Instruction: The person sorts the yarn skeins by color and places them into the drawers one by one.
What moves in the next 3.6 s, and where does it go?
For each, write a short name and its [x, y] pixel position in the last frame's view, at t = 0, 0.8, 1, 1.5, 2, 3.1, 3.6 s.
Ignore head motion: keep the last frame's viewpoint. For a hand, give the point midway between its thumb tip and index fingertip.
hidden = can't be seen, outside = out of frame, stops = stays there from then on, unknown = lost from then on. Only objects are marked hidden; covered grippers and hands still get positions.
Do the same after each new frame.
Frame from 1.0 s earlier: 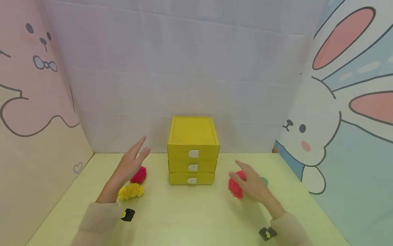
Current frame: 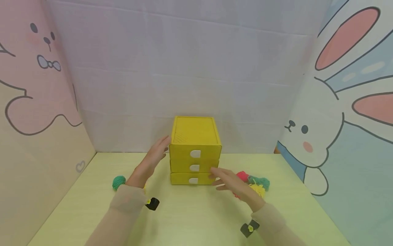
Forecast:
yellow top drawer with white handle: [195, 152] [195, 152] [195, 152] [195, 153] [195, 153] [195, 158] [196, 162]
right hand: [209, 171] [195, 159] [193, 156] [192, 154] [191, 155] [192, 162] [192, 168]

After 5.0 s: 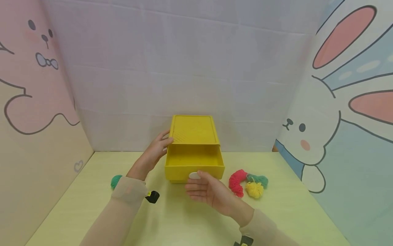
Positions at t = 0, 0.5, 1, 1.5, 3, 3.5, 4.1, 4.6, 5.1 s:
small round yellow yarn skein: [255, 190] [255, 190] [255, 190] hidden [252, 190] [252, 191] [248, 178] [238, 153] [213, 146]
right hand: [191, 177] [191, 177] [200, 186] [229, 190] [249, 190] [249, 192] [245, 179] [233, 155] [210, 147]

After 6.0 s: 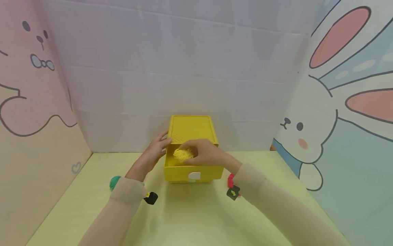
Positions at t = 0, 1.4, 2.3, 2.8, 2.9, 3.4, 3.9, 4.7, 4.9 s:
small round yellow yarn skein: [183, 155] [177, 161] stops
right hand: [181, 157] [178, 159] [206, 127] [216, 127] [216, 129] [213, 132] stops

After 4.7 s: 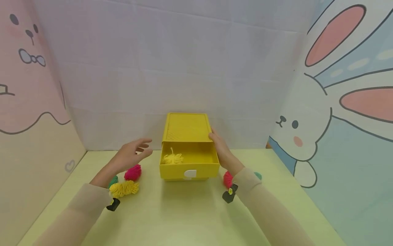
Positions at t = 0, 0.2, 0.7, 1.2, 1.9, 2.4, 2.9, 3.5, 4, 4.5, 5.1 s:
long yellow yarn skein: [124, 189] [124, 189] [124, 189] [130, 188] [133, 178] [145, 151] [165, 141] [191, 145] [196, 152] [198, 153] [203, 157]
left hand: [151, 146] [147, 157] [133, 181] [131, 189] [136, 180] [148, 154] [167, 142] [193, 146] [198, 154] [200, 155] [204, 158]

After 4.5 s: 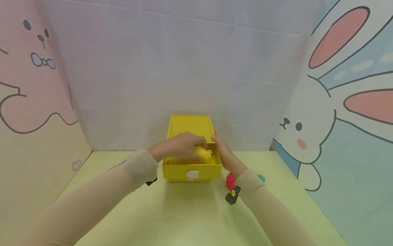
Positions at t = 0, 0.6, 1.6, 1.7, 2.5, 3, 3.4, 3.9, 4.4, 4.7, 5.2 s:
left hand: [203, 155] [207, 158] [205, 160] [204, 159] [197, 151] [189, 156] [183, 164] [183, 180] [191, 179] [193, 176] [194, 171]

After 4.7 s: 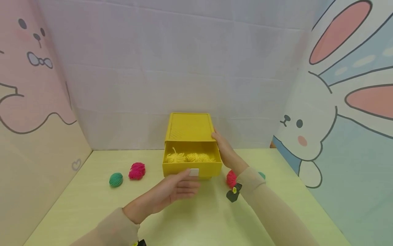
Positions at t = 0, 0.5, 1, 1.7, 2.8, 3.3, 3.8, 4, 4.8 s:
yellow top drawer with white handle: [192, 164] [192, 159] [192, 154] [191, 149] stops
left hand: [193, 175] [194, 169] [193, 161] [193, 153] [194, 158] [194, 165] stops

